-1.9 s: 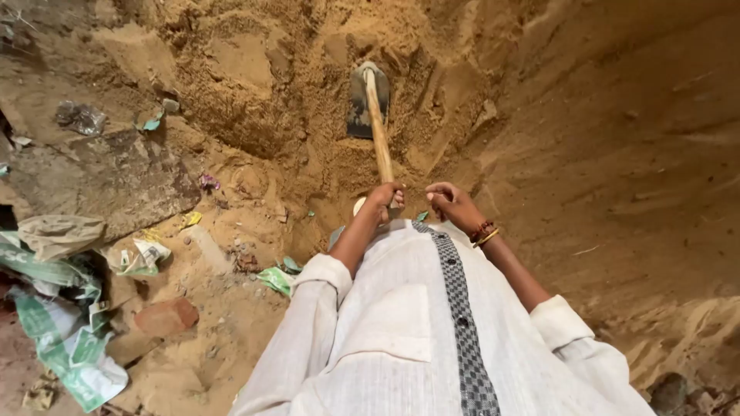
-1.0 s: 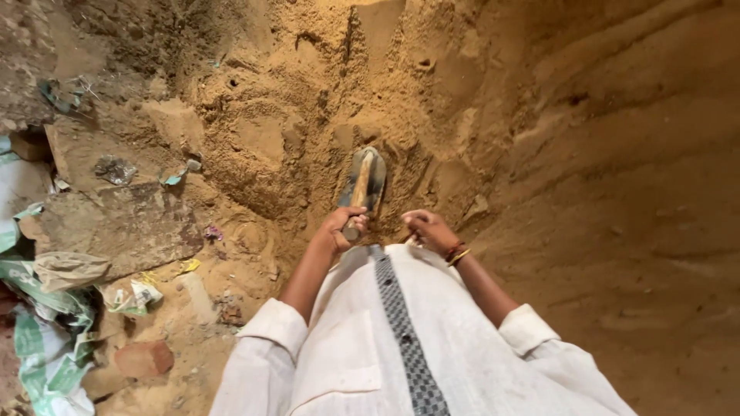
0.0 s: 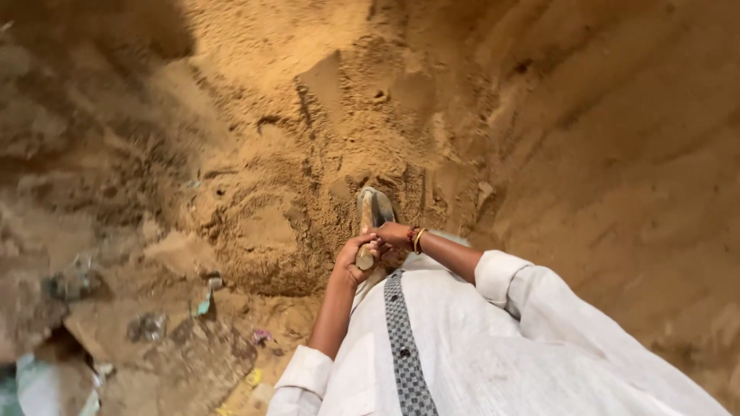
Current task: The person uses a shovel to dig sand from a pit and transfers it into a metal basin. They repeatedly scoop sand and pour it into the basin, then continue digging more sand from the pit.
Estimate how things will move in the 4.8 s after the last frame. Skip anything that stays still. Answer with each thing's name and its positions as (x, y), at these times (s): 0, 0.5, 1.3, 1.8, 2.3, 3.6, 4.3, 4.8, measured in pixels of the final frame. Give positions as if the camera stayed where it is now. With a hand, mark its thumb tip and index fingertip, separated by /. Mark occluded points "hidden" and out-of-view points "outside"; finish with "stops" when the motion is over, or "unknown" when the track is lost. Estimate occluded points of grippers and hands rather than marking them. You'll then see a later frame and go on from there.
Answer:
wooden-handled shovel (hoe): (369, 220) (374, 216) (448, 132) (452, 101) (525, 44) outside outside (426, 27)
left hand: (374, 234)/(375, 237) (372, 233)/(372, 234) (447, 171)/(437, 183) (351, 160)/(356, 150) (368, 43)/(368, 35) outside (436, 27)/(431, 37) (386, 108)/(373, 112)
right hand: (365, 229)/(370, 246) (363, 230)/(362, 242) (443, 114)/(440, 120) (457, 95)/(460, 105) (541, 59)/(536, 74) outside outside (415, 14)/(421, 21)

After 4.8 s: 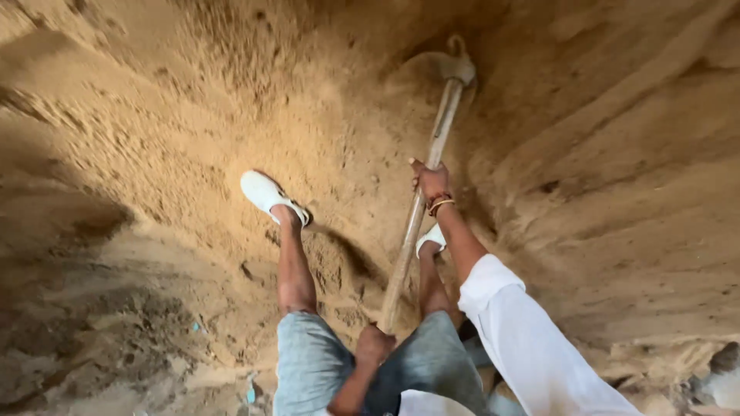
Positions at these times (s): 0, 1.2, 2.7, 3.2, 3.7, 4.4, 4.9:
wooden-handled shovel (hoe): (428, 176) (445, 162) (439, 130) (571, 110) (654, 56) (454, 162) (472, 193)
left hand: (393, 332)/(378, 323) (411, 310)/(404, 300) (419, 286)/(411, 276) (433, 271)/(425, 248) (544, 222)/(538, 208) (387, 313)/(372, 302) (395, 320)/(382, 313)
right hand: (412, 159)/(420, 166) (412, 224)/(430, 216) (429, 158)/(440, 147) (504, 168)/(504, 170) (609, 80)/(627, 69) (432, 176)/(449, 172) (435, 222)/(439, 223)

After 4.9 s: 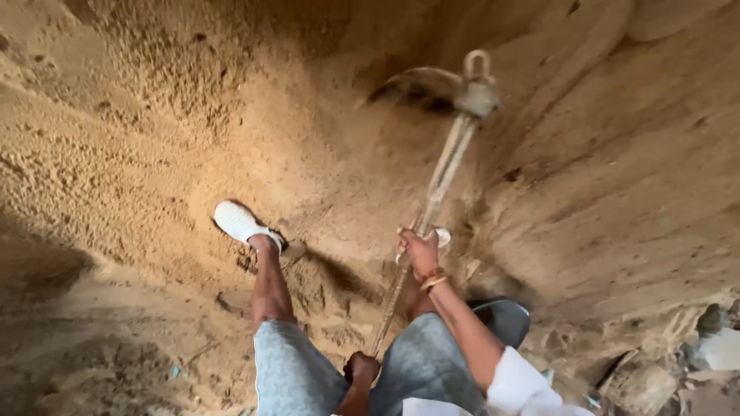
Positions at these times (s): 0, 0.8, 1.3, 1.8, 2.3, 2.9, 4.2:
wooden-handled shovel (hoe): (437, 194) (432, 178) (432, 197) (430, 203) (580, 82) (436, 230) (633, 185)
left hand: (380, 335)/(367, 330) (441, 337)/(426, 327) (440, 348)/(432, 346) (412, 376)/(397, 365) (502, 251)/(482, 226) (416, 383)/(412, 370) (537, 284)/(520, 271)
right hand: (402, 226)/(406, 227) (416, 228)/(416, 220) (413, 212)/(422, 209) (410, 243)/(412, 248) (564, 66)/(591, 50) (411, 281)/(416, 272) (667, 172)/(708, 150)

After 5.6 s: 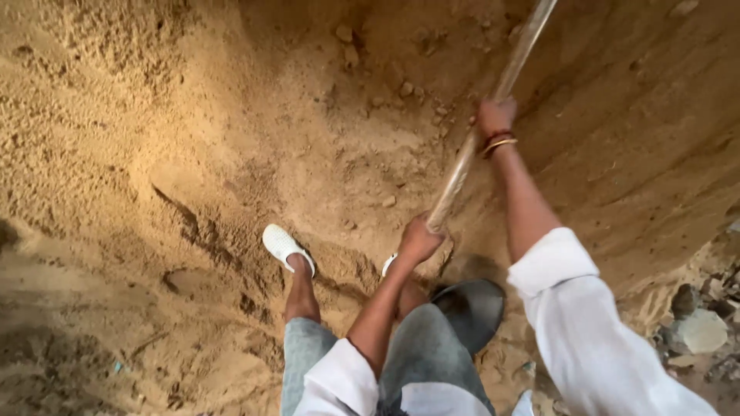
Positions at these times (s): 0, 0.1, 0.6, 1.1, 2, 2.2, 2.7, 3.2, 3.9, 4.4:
wooden-handled shovel (hoe): (503, 90) (499, 87) (486, 75) (436, 197) (417, 228) (402, 281) (449, 349) (443, 344) (436, 370) (461, 396)
left hand: (443, 233)/(438, 217) (438, 232)/(434, 222) (457, 225)/(451, 225) (394, 376)/(391, 370) (421, 383)/(416, 383) (425, 403)/(422, 405) (438, 368)/(445, 371) (437, 370)/(432, 374) (439, 398)/(441, 400) (456, 415)/(455, 409)
right hand: (478, 100)/(487, 102) (473, 102)/(483, 103) (481, 70)/(494, 60) (407, 248)/(407, 253) (400, 257)/(408, 253) (385, 311)/(403, 298) (492, 354)/(488, 343) (480, 386)/(479, 386) outside outside

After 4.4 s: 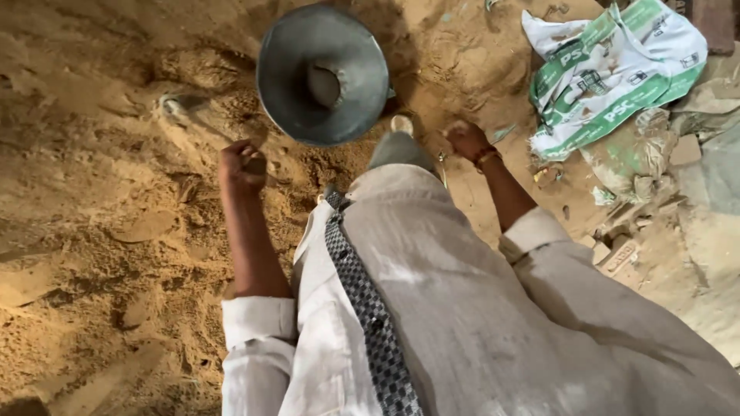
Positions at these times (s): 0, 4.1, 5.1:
wooden-handled shovel (hoe): (206, 127) (190, 97) (186, 110)
left hand: (245, 142)/(246, 139) (183, 154)/(168, 159) (225, 118)/(233, 126)
right hand: (444, 133)/(449, 137) (408, 96)/(402, 107) (433, 45)/(430, 46)

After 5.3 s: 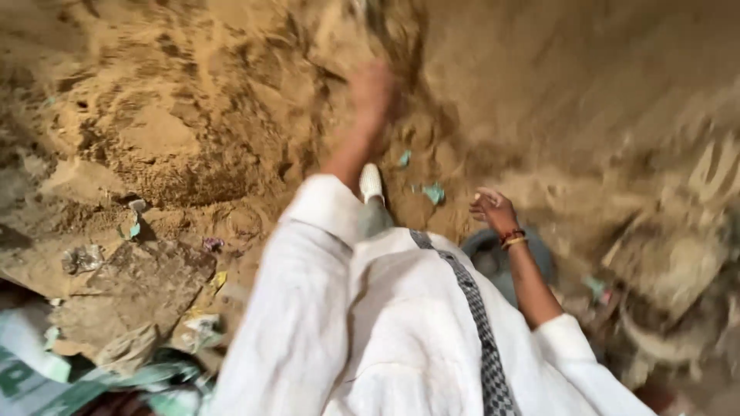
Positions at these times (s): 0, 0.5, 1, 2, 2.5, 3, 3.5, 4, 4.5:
wooden-handled shovel (hoe): (365, 29) (363, 47) (367, 50) (396, 160) (395, 177) (430, 209) (500, 333) (436, 251) (376, 242)
left hand: (379, 75)/(375, 81) (399, 99)/(375, 91) (415, 110)/(415, 117) (448, 208)/(450, 217) (436, 219)/(438, 227) (441, 210)/(444, 216) (500, 278)/(492, 287) (413, 196)/(409, 204) (343, 203)/(344, 208)
right hand: (478, 197)/(477, 191) (400, 120)/(393, 128) (394, 132)/(395, 132) (444, 235)/(453, 222) (429, 242)/(428, 240) (480, 300)/(484, 306) outside (526, 380)/(530, 366) (511, 321)/(511, 313)

